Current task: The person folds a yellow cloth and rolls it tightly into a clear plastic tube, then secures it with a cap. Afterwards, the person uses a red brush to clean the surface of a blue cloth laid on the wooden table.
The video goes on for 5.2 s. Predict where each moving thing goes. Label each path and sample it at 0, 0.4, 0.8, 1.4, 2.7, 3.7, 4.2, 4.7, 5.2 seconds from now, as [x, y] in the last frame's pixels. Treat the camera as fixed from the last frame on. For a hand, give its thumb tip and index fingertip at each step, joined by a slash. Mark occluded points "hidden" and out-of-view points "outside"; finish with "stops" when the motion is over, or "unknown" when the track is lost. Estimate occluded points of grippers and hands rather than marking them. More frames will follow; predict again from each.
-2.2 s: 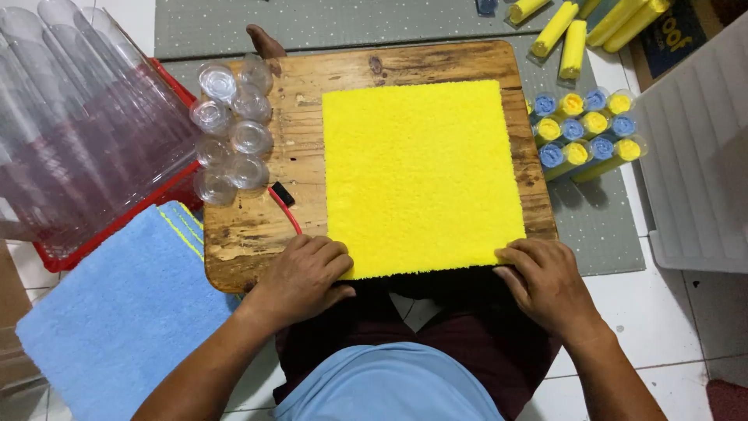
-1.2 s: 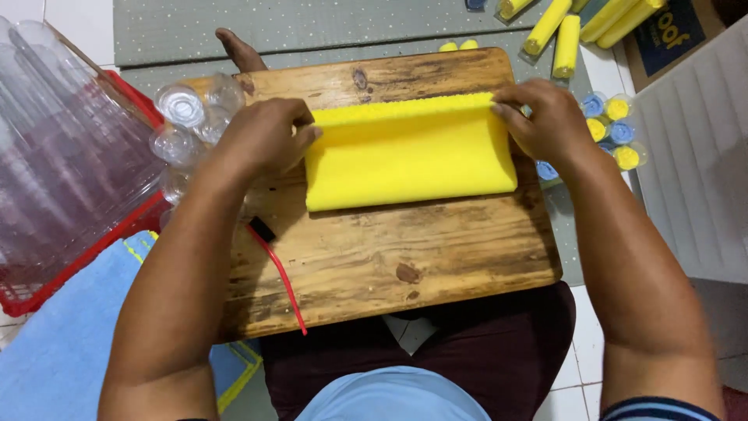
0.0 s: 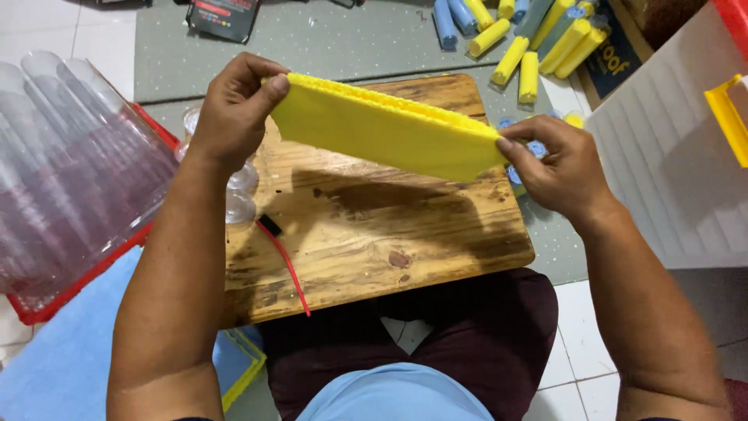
yellow cloth: [388, 129] [338, 162] [363, 201] [372, 205] [373, 198] [366, 195] [365, 197] [359, 189] [362, 187]
left hand: [283, 84]/[283, 80] [274, 51]/[273, 43] [379, 113]/[373, 101] [393, 113]/[385, 111] [383, 99]/[379, 100] [390, 189]/[383, 164] [379, 212]/[374, 174] [329, 245]/[336, 230] [330, 254]/[341, 237]
right hand: [505, 143]/[504, 136] [445, 261]/[416, 251] [415, 256]/[413, 250] [425, 258]/[422, 251] [428, 244]/[431, 244] [396, 255]/[391, 236] [378, 281]/[372, 241] [392, 225]/[388, 215] [428, 229]/[409, 220]

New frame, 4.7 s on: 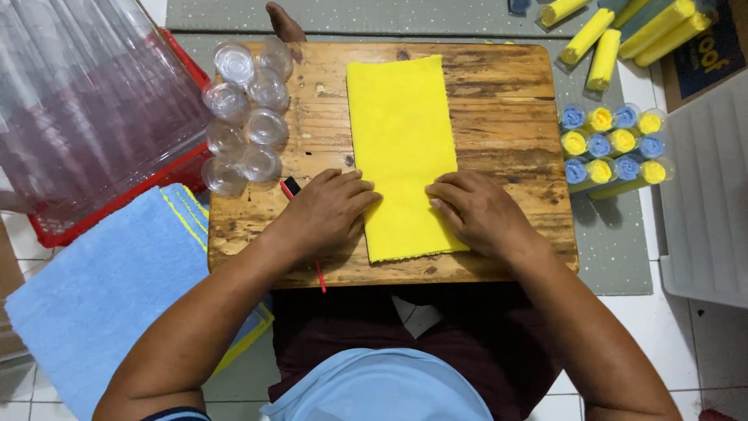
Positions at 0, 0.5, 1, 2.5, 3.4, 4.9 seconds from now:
yellow cloth: [404, 158] [408, 157] [403, 149] [405, 130] [404, 124] [391, 120]
left hand: [365, 215]/[373, 199] [364, 224]/[378, 208] [367, 216]/[385, 201] [377, 135]/[369, 122] [398, 166]/[392, 142] unknown
right hand: [436, 203]/[432, 191] [474, 212]/[454, 199] [469, 229]/[452, 197] [451, 132]/[456, 130] [454, 117]/[457, 102] [152, 62]/[119, 24]

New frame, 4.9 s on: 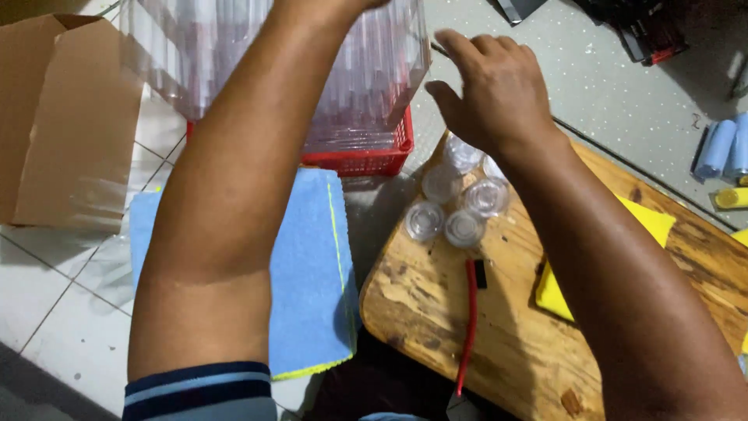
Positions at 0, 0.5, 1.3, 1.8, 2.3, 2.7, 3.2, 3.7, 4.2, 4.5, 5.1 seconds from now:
yellow cloth: [605, 260] [605, 260] [605, 260] [605, 260] [596, 271] [590, 278] [596, 303] [597, 295] [601, 297] [608, 327] [615, 325]
clear plastic tube: hidden hidden [604, 301] [609, 341] [626, 366] stops
right hand: [441, 85]/[447, 37] [418, 72]/[409, 24] [535, 330]/[554, 293] [528, 353]/[550, 310] [632, 244]/[657, 206] [649, 267]/[651, 233] [636, 330]/[636, 318] [605, 358]/[619, 326] [616, 354]/[631, 338] [625, 393]/[640, 368] [652, 360]/[651, 344]

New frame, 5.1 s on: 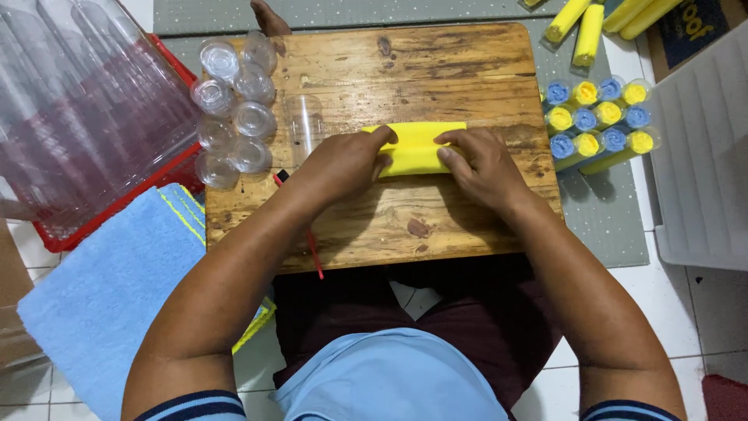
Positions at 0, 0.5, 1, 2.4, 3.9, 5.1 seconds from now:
yellow cloth: [415, 149] [419, 146] [414, 138] [401, 146] [421, 150] [403, 167]
clear plastic tube: [309, 154] [309, 154] [309, 154] [309, 154] [305, 153] [326, 52]
left hand: [384, 164]/[388, 144] [394, 170]/[383, 155] [387, 159]/[381, 154] [385, 133]/[379, 137] [363, 146]/[323, 121] [327, 62]/[332, 45]
right hand: [445, 153]/[440, 143] [446, 151]/[446, 144] [413, 175]/[406, 148] [411, 138]/[423, 142] [422, 166]/[427, 137] [401, 178]/[409, 138]

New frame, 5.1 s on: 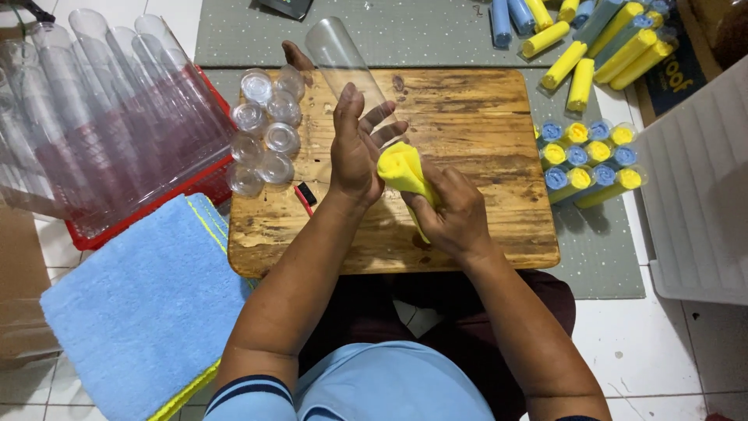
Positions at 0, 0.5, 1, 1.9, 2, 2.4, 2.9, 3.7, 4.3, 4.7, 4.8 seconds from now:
clear plastic tube: [355, 84] [359, 83] [363, 75] [384, 66] [386, 65] [380, 66] [377, 64] [386, 64] [369, 61] stops
left hand: [353, 95]/[355, 86] [393, 124]/[386, 105] [417, 163]/[349, 103] [420, 162]/[363, 98] [421, 165]/[364, 97] [424, 165]/[359, 98] [423, 166]/[362, 97] [413, 152]/[367, 97] [402, 145]/[352, 92] [405, 147]/[365, 90] [406, 148]/[366, 91]
right hand: [407, 194]/[415, 159] [408, 186]/[416, 148] [411, 183]/[421, 145] [418, 186]/[431, 148] [416, 187]/[429, 150] [409, 189]/[435, 149] [407, 190]/[434, 151] [410, 188]/[429, 158] stops

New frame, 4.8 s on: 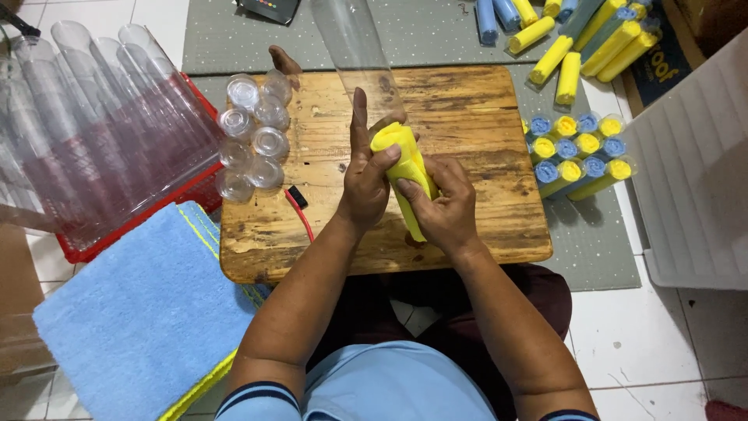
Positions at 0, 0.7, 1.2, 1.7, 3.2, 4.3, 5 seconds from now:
yellow cloth: [404, 179] [408, 180] [392, 172] [410, 174] [400, 165] stops
clear plastic tube: [358, 64] [375, 70] [343, 87] [386, 101] [378, 102] [377, 114] [371, 114]
left hand: [394, 148]/[353, 92] [404, 155]/[369, 95] [386, 127]/[360, 102] [400, 125]/[389, 112] [389, 132]/[383, 127] [391, 130]/[388, 136] [384, 122]/[386, 134]
right hand: [401, 182]/[414, 156] [402, 181]/[408, 161] [391, 201]/[411, 162] [412, 188]/[421, 167] [388, 202]/[426, 157] [401, 189]/[428, 161] [400, 198]/[398, 176]

